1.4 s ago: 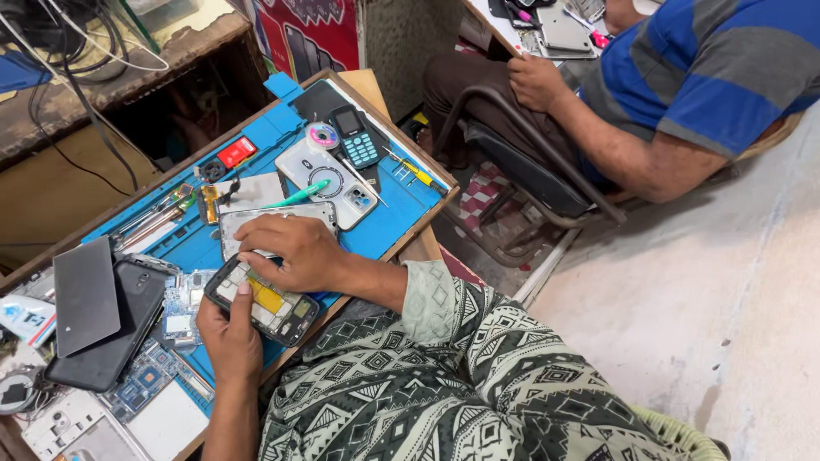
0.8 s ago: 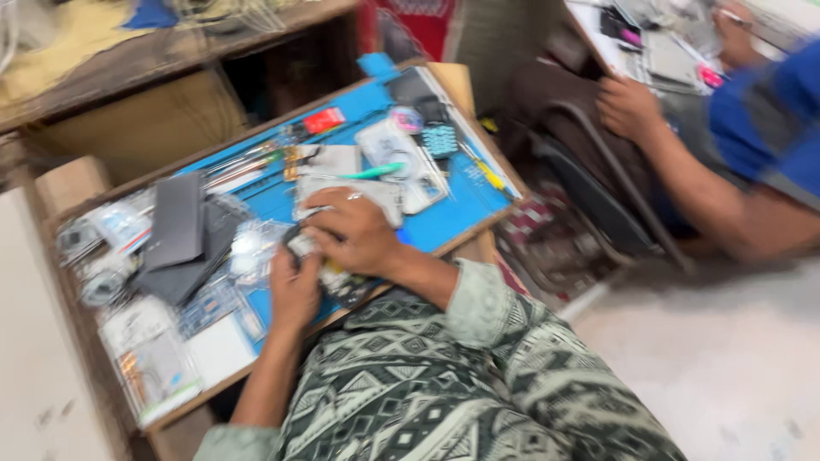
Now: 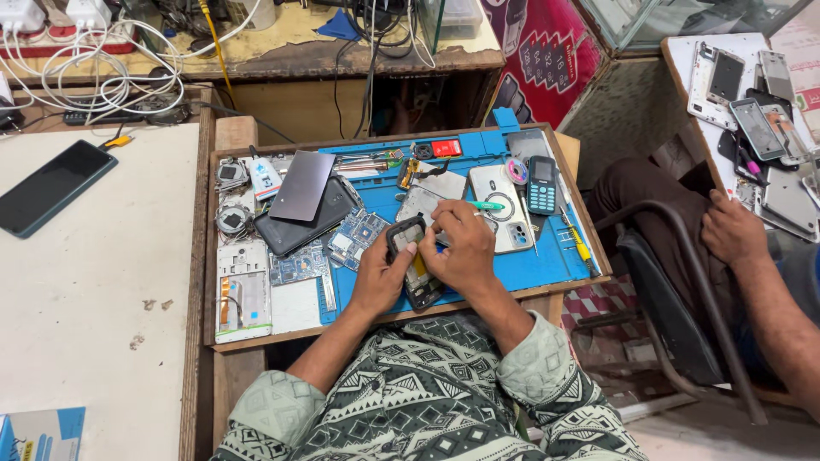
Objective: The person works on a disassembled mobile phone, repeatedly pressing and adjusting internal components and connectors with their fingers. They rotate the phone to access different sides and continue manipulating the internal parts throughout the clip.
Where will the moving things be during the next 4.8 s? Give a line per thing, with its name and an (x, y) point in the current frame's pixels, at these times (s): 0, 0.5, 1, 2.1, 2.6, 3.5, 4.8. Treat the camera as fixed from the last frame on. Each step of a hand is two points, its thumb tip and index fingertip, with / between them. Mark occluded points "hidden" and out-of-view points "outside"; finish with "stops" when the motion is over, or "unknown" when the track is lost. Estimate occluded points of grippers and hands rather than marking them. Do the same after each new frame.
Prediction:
disassembled black phone with yellow strip: (415, 264) (387, 234) (400, 240) (417, 238) (421, 234) (434, 246) (432, 253)
left hand: (412, 246)/(413, 232) (372, 228)/(362, 203) (393, 239)/(395, 216) (404, 239)/(404, 221) (409, 244)/(404, 215) (402, 230)/(423, 226) (439, 272)/(423, 228)
right hand: (430, 232)/(435, 227) (429, 233)/(434, 225) (425, 231)/(432, 229) (444, 219)/(449, 217) (451, 210)/(457, 209) (453, 209)/(455, 207) (443, 218)/(450, 219)

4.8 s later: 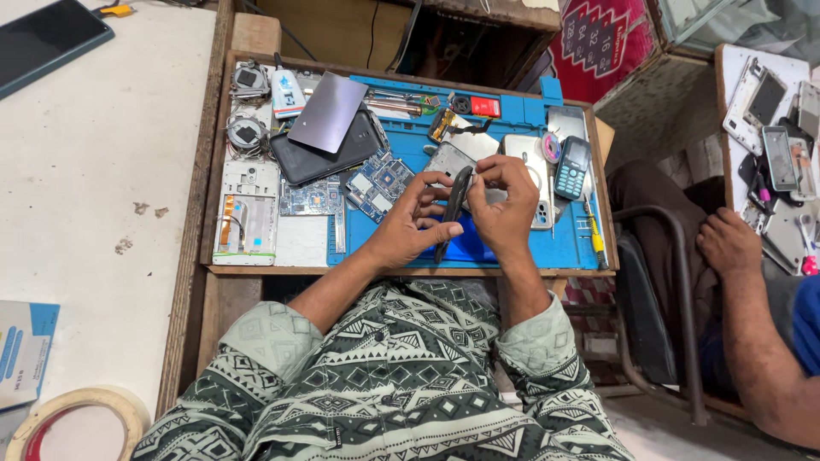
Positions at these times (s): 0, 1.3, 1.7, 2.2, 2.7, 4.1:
disassembled black phone with yellow strip: (454, 211) (427, 176) (408, 171) (408, 170) (423, 181) (426, 208)
left hand: (457, 232)/(449, 182) (439, 198)/(414, 141) (411, 175)/(397, 142) (397, 170)/(400, 141) (395, 171)/(419, 151) (401, 178)/(426, 172)
right hand: (475, 177)/(481, 179) (448, 198)/(455, 194) (435, 211)/(434, 201) (416, 223)/(416, 218) (414, 229)/(416, 217) (460, 170)/(467, 165)

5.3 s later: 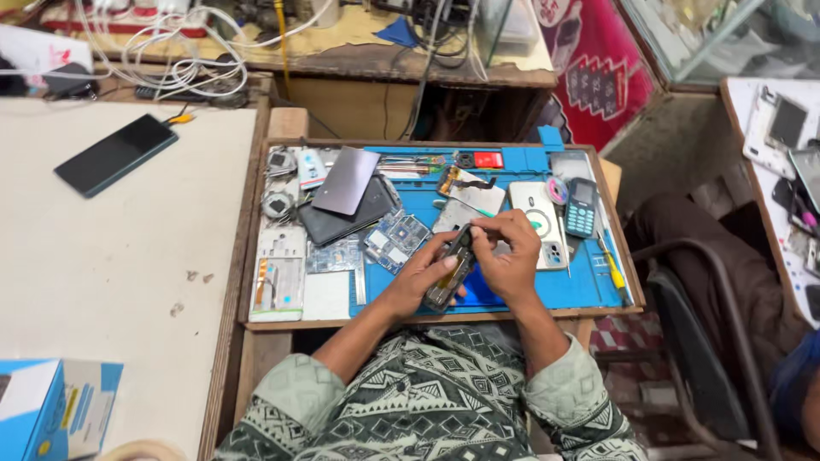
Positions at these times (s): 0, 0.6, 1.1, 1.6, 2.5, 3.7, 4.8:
disassembled black phone with yellow strip: (451, 269) (453, 264) (451, 261) (451, 259) (453, 258) (460, 255) (446, 240)
left hand: (454, 259)/(465, 237) (449, 248)/(466, 235) (448, 244)/(462, 227) (449, 242)/(461, 227) (451, 245)/(461, 224) (460, 253)/(462, 218) (441, 247)/(438, 206)

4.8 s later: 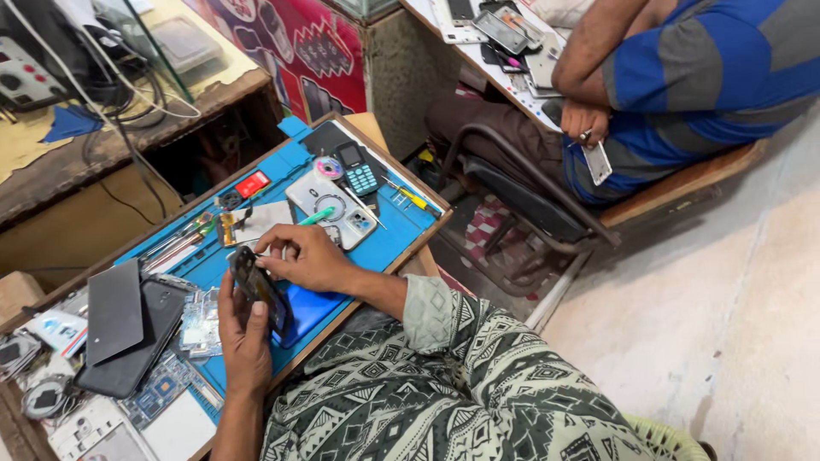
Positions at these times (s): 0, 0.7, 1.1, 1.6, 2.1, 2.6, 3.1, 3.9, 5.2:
disassembled black phone with yellow strip: (261, 295) (236, 291) (215, 299) (220, 300) (233, 303) (247, 310) stops
left hand: (260, 304)/(233, 270) (231, 303)/(200, 275) (201, 309)/(186, 281) (191, 315)/(198, 276) (186, 315)/(229, 269) (175, 329)/(240, 266) (172, 327)/(240, 269) (174, 326)/(235, 267) (175, 331)/(229, 266)
right hand: (264, 266)/(261, 254) (268, 299)/(267, 291) (267, 314)/(263, 306) (271, 329)/(263, 324) (260, 347)/(252, 339) (249, 338)/(246, 328) (249, 334)/(238, 331) (249, 316)/(241, 312) (244, 330)/(231, 323)

